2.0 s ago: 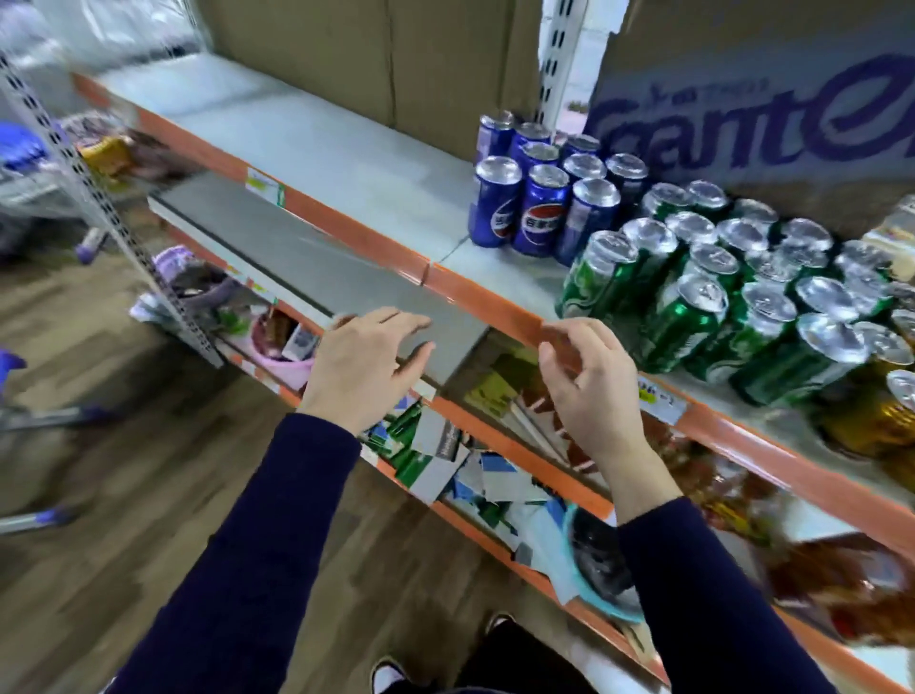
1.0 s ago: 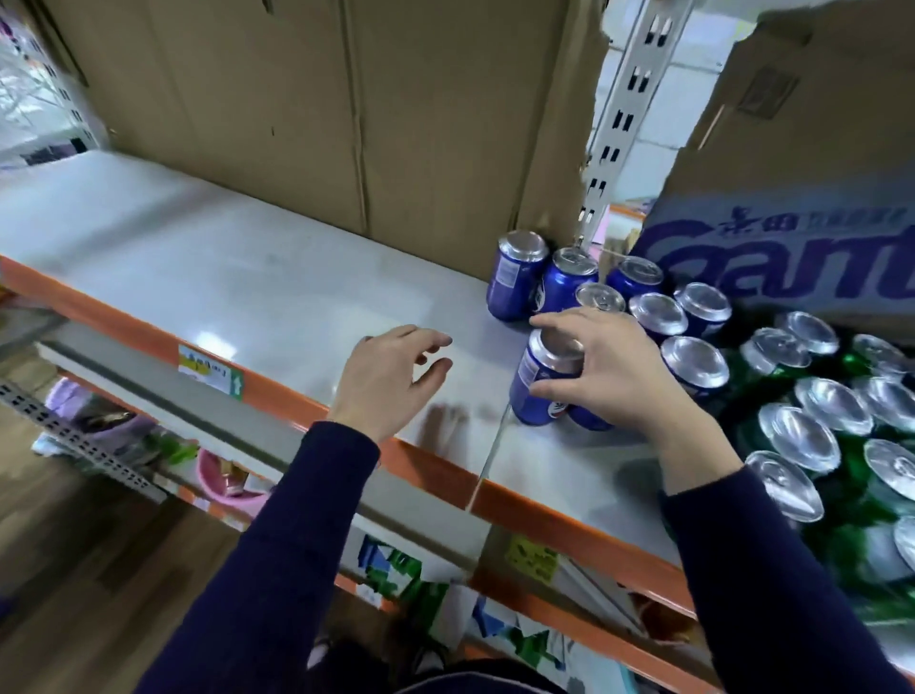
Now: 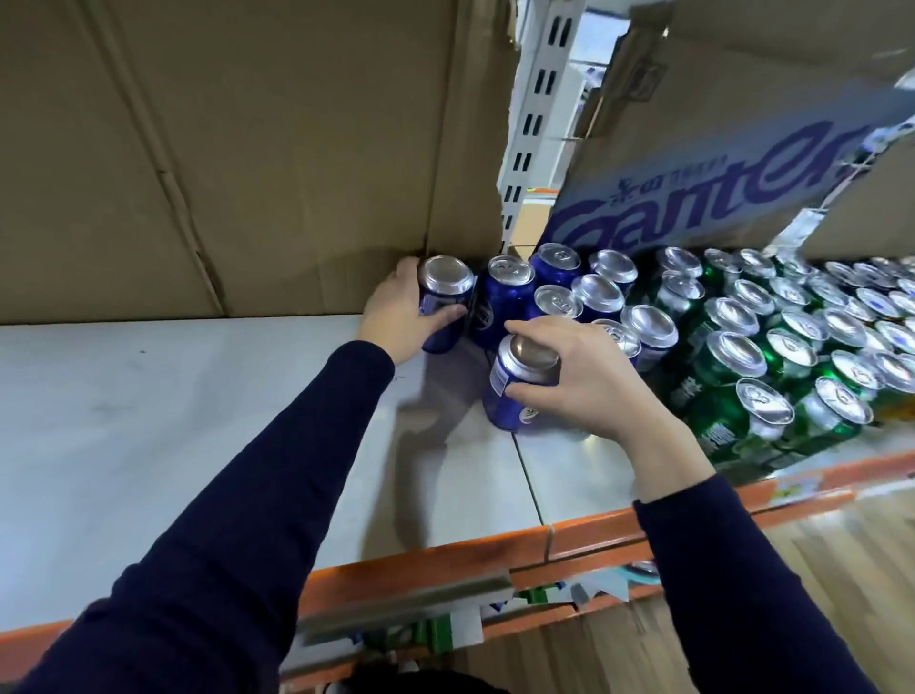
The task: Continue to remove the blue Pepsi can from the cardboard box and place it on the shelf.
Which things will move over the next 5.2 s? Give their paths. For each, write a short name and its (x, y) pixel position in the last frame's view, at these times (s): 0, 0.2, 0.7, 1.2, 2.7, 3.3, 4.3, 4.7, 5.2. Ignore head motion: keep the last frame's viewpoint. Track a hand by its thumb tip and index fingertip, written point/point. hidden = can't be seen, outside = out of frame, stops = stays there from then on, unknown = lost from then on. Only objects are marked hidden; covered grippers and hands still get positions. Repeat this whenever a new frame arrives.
blue Pepsi can: (519, 382) (488, 374) (284, 358) (256, 365) (243, 348) (175, 297) (185, 293) stops
blue Pepsi can: (443, 303) (386, 316) (163, 355) (140, 348) (117, 298) (107, 285) stops
blue Pepsi can: (618, 342) (618, 342) (618, 342) (618, 342) (618, 342) (618, 342) (587, 366) (592, 374) (490, 374)
blue Pepsi can: (555, 305) (555, 305) (555, 305) (555, 305) (555, 305) (555, 305) (555, 305) (540, 339) (383, 355)
left hand: (456, 310)/(416, 279) (398, 322)/(357, 285) (183, 361)/(132, 316) (170, 396)/(99, 332) (136, 307)/(75, 261) (66, 413)/(67, 404) (512, 346)/(509, 308) (564, 335)/(566, 267) (386, 355)/(362, 282)
right hand: (504, 389)/(502, 323) (467, 378)/(464, 313) (303, 358)/(316, 311) (255, 404)/(280, 345) (222, 353)/(264, 303) (153, 304)/(204, 245) (582, 355)/(619, 317) (594, 382)/(615, 334) (455, 359)/(497, 326)

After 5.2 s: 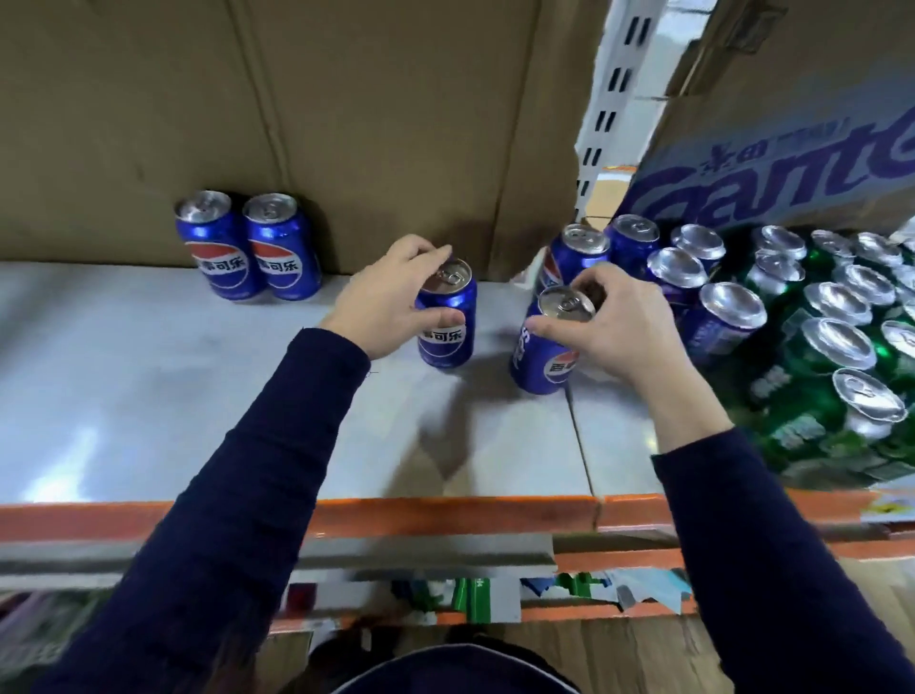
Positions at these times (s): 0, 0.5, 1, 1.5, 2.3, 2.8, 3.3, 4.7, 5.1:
blue Pepsi can: (550, 342) (365, 299) (329, 248) (338, 240) stops
blue Pepsi can: (446, 313) (247, 298) (230, 295) (208, 297) (170, 284) (185, 293) stops
blue Pepsi can: (573, 258) (573, 258) (573, 258) (573, 258) (573, 258) (573, 258) (572, 272) (324, 303) (266, 289)
blue Pepsi can: (719, 321) (719, 321) (719, 321) (719, 321) (719, 321) (719, 321) (699, 334) (444, 320) (408, 319)
left hand: (449, 310)/(433, 240) (254, 296)/(239, 230) (245, 303)/(223, 236) (224, 301)/(200, 256) (188, 288)/(164, 233) (420, 325)/(423, 294) (592, 275)/(565, 232) (348, 292)/(315, 258) (299, 264)/(233, 243)
right hand: (516, 317)/(562, 291) (332, 294)/(372, 253) (303, 240)/(354, 207) (326, 289)/(369, 246) (312, 370)/(323, 344) (564, 335)/(575, 317) (694, 324)/(736, 309) (432, 329)/(447, 263) (379, 323)/(429, 276)

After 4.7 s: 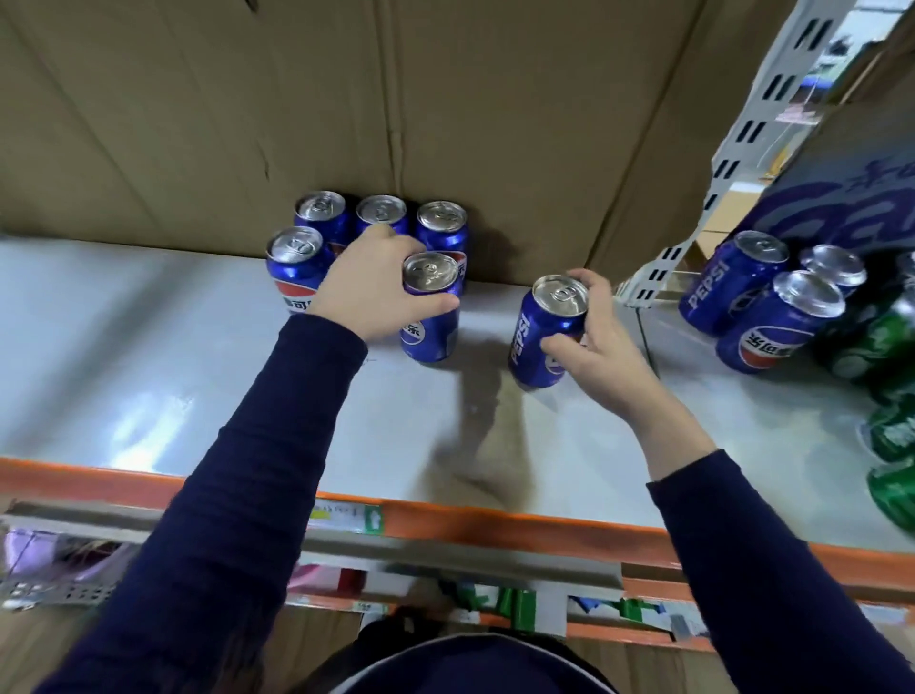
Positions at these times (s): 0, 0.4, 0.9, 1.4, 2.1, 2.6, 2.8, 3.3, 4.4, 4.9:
blue Pepsi can: (429, 306) (373, 289) (365, 285) (364, 284) (367, 275) stops
blue Pepsi can: (546, 332) (508, 328) (502, 326) (495, 325) (429, 289) stops
blue Pepsi can: (732, 282) (732, 282) (732, 282) (732, 282) (732, 282) (732, 282) (732, 282) (739, 282) (421, 344) (286, 327)
blue Pepsi can: (781, 322) (781, 322) (781, 322) (781, 322) (781, 322) (781, 322) (775, 322) (768, 374) (542, 352) (427, 353)
left hand: (459, 299)/(426, 262) (414, 268)/(351, 243) (389, 267)/(337, 246) (390, 267)/(348, 238) (361, 384)/(360, 368) (550, 375)/(552, 363) (642, 368)/(645, 358) (760, 280)/(735, 237) (445, 344)/(419, 302) (304, 331)/(281, 280)
right hand: (540, 342)/(560, 276) (485, 331)/(540, 287) (490, 314)/(515, 280) (479, 315)/(506, 282) (410, 275)/(450, 244) (711, 321)/(724, 304) (789, 306)/(821, 276) (760, 405)/(812, 360) (517, 371)/(545, 312) (387, 386)/(429, 308)

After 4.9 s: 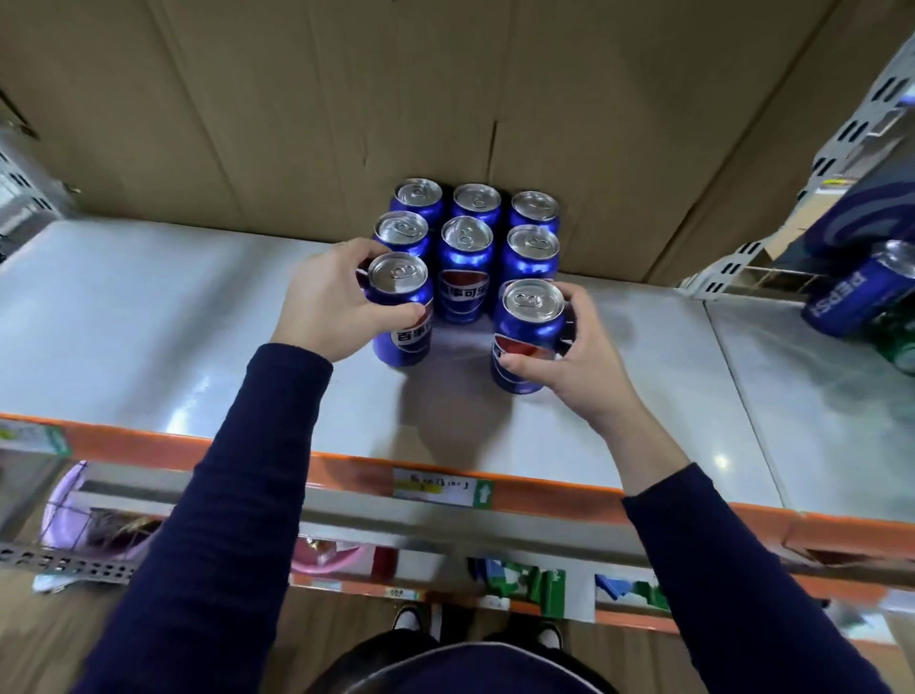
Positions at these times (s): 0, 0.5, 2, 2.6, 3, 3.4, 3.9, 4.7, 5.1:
blue Pepsi can: (526, 336) (534, 340) (462, 314) stops
blue Pepsi can: (862, 289) (862, 289) (862, 289) (862, 289) (861, 297) (800, 336) (673, 405) (537, 339) (525, 323)
left hand: (427, 310)/(397, 262) (421, 310)/(396, 261) (417, 391)/(418, 378) (656, 440)/(659, 404) (695, 424)/(656, 397) (667, 424)/(652, 397) (531, 426)/(529, 409) (456, 421)/(443, 406) (458, 421)/(444, 402)
right hand: (501, 365)/(536, 293) (500, 367)/(540, 299) (452, 330)/(484, 274) (857, 315)/(867, 293) (865, 267)/(898, 250) (821, 286)/(821, 303) (642, 407)/(625, 345) (536, 351)/(537, 283) (527, 331)/(541, 262)

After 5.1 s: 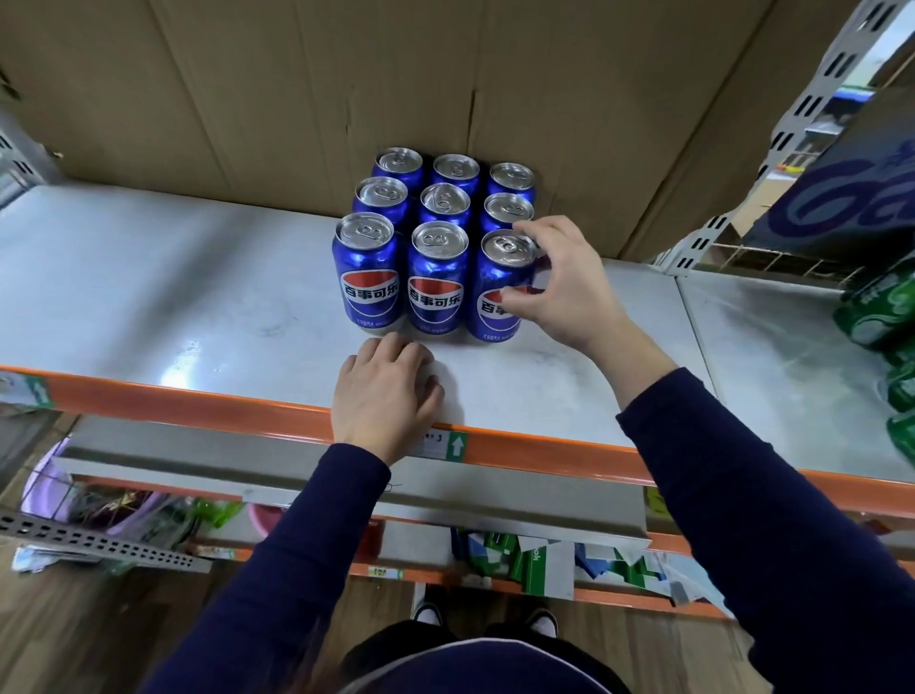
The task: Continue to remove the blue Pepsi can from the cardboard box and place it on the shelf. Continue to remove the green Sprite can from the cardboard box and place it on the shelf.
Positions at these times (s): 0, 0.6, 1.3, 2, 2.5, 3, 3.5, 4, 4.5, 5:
green Sprite can: outside outside outside (765, 319) (717, 303) (718, 299) (718, 297) (692, 289) (683, 236) (688, 237)
green Sprite can: outside outside outside (892, 335) (822, 322) (814, 294) (787, 286) (790, 286) (789, 282) (741, 297)
left hand: (435, 379)/(421, 362) (594, 386)/(597, 369) outside (790, 325)/(755, 281) (737, 309)/(711, 256) (727, 312)/(717, 255) (743, 305)/(724, 248) (718, 294)/(682, 249) (706, 243)/(667, 198) (714, 243)/(668, 204)
right hand: (501, 291)/(515, 225) (714, 337)/(711, 313) outside (877, 343)/(897, 301) (818, 352)/(830, 300) (786, 307)/(807, 242) (762, 280)/(793, 240) (764, 283)/(784, 234) (767, 274)/(784, 232) (718, 310)/(731, 253)

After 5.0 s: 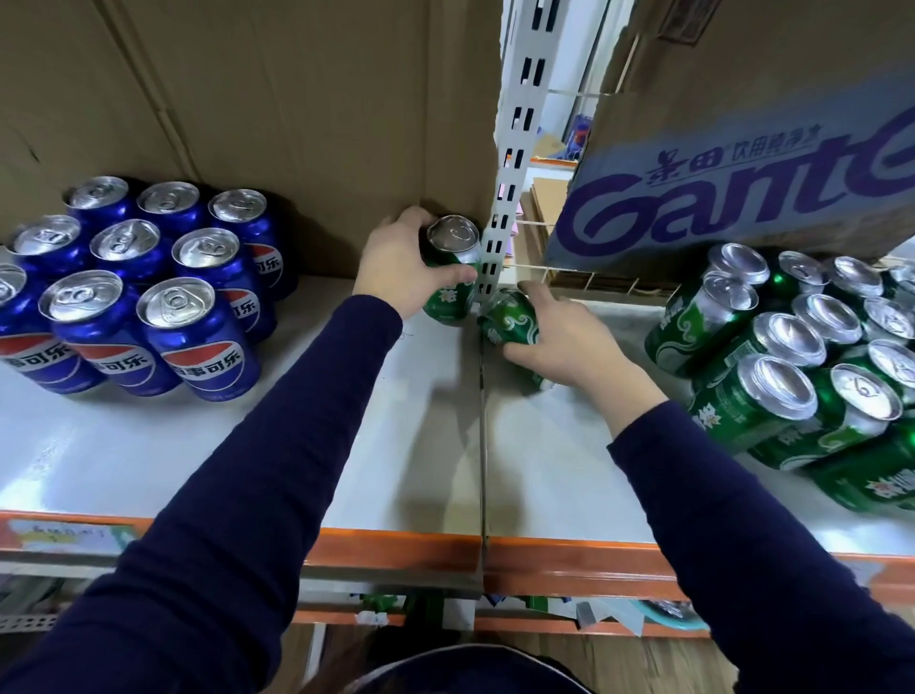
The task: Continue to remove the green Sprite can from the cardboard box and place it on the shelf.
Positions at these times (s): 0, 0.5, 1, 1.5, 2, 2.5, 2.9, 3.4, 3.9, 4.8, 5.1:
green Sprite can: (450, 268) (451, 268) (389, 264) (383, 264) (388, 257) (385, 264) (417, 284) (455, 290) (538, 307) (551, 317) (551, 317)
green Sprite can: (515, 332) (529, 293) (470, 300) (441, 276) (443, 263) (445, 270) (485, 288) (530, 269) (542, 241) stops
left hand: (476, 274)/(435, 229) (470, 281)/(429, 228) (407, 267)/(366, 225) (403, 271)/(368, 224) (406, 266)/(374, 218) (407, 272)/(373, 222) (441, 294)/(416, 240) (478, 299)/(441, 248) (564, 317)/(527, 266) (680, 476)/(677, 386) (715, 459)/(720, 390)
right hand: (499, 346)/(520, 280) (509, 296)/(547, 246) (455, 311)/(480, 249) (434, 285)/(455, 215) (442, 278)/(459, 213) (444, 278)/(461, 215) (483, 290)/(508, 228) (523, 273)/(566, 221) (572, 392)/(575, 348) (749, 432)/(781, 369) (785, 437)/(824, 375)

